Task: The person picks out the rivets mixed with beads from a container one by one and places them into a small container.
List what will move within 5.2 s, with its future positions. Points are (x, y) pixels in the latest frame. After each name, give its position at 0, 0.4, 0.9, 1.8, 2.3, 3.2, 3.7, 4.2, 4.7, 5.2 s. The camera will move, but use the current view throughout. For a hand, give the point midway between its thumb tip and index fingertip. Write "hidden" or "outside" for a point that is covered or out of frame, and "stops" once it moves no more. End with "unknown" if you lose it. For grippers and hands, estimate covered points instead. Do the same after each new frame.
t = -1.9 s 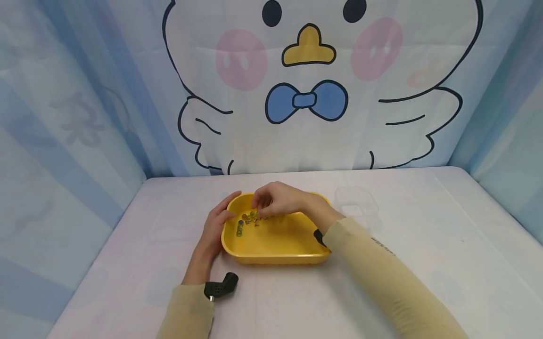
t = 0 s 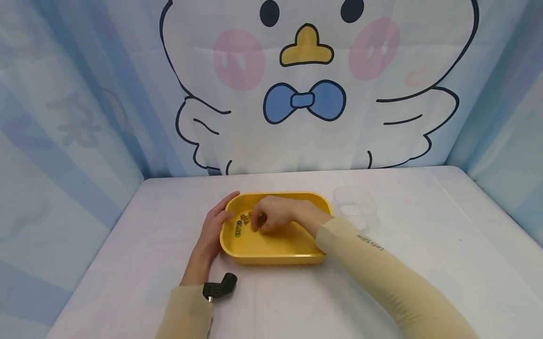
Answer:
small silver metal rivet: hidden hidden hidden (260, 222) (258, 213) (263, 200) (270, 195) (280, 191) (292, 190) (306, 187)
right hand: (259, 230) (260, 232) (261, 233) (261, 222) (262, 214) (265, 201) (272, 196) (283, 193) (294, 192) (309, 189)

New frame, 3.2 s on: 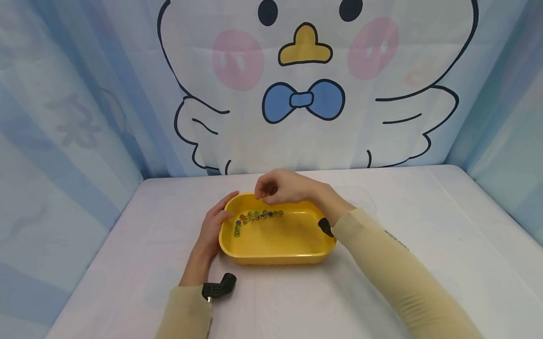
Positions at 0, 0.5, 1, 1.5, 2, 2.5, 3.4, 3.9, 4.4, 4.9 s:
small silver metal rivet: (262, 200) (269, 195) (279, 191) (291, 190) (305, 186) (321, 187) (337, 190) (342, 190) (348, 224) (348, 224)
right hand: (264, 201) (270, 196) (281, 193) (293, 191) (308, 189) (322, 189) (337, 191) (342, 191) (347, 192) (349, 192)

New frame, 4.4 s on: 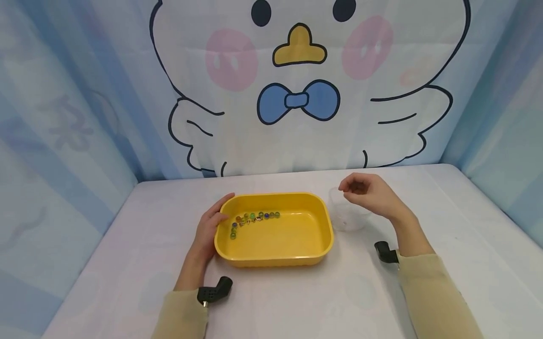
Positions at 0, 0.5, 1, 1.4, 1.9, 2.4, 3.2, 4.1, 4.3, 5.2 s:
right hand: (343, 193) (346, 192) (346, 191) (345, 189) (338, 187) (331, 182) (316, 175) (303, 170) (298, 170) (277, 176)

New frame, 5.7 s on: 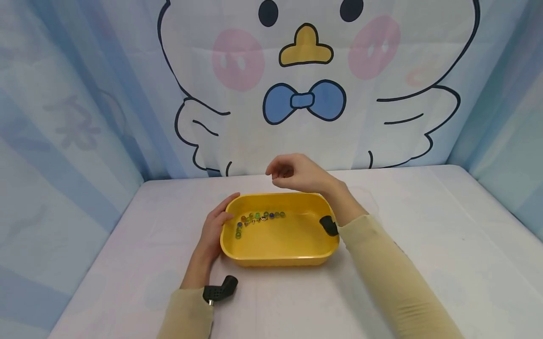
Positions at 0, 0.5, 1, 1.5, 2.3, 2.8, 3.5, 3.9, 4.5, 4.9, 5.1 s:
right hand: (273, 179) (267, 183) (261, 191) (256, 201) (244, 220) (241, 232) (245, 225) (246, 226) (248, 229) stops

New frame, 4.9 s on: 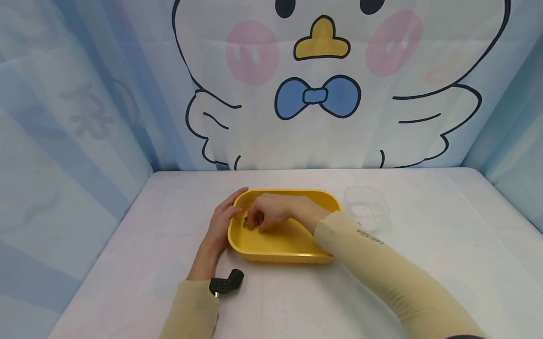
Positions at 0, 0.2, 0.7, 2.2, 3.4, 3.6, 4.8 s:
small silver metal rivet: hidden hidden hidden (260, 215) (282, 193) (285, 190) (331, 178)
right hand: (257, 227) (256, 229) (258, 229) (260, 217) (280, 194) (286, 191) (327, 179)

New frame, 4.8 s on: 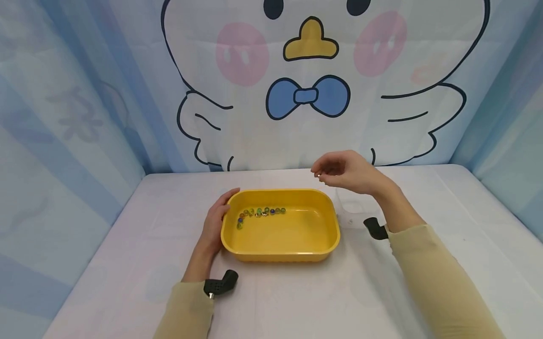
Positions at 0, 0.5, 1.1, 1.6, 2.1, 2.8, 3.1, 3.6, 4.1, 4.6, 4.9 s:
small silver metal rivet: (317, 175) (348, 181) (353, 187) (349, 208) (349, 208) hidden hidden hidden hidden hidden hidden
right hand: (318, 178) (346, 183) (352, 187) (354, 187) (353, 187) (345, 185) (341, 181) (332, 174) (322, 170) (306, 169) (295, 169)

